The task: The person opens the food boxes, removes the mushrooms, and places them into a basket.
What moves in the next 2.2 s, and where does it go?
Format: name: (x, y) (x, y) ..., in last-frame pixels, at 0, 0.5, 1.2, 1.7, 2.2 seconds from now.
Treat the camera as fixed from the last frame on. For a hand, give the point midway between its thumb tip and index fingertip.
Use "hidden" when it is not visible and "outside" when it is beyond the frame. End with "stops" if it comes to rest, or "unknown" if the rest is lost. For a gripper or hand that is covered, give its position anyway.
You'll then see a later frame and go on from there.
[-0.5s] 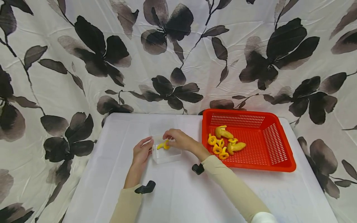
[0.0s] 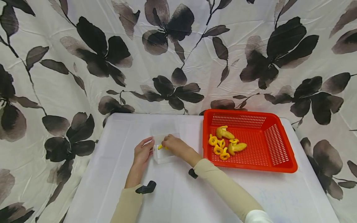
small yellow mushroom: (163, 147) (167, 145) (183, 135) (205, 126) (223, 135)
right hand: (160, 147) (162, 146) (180, 134) (202, 126) (219, 135)

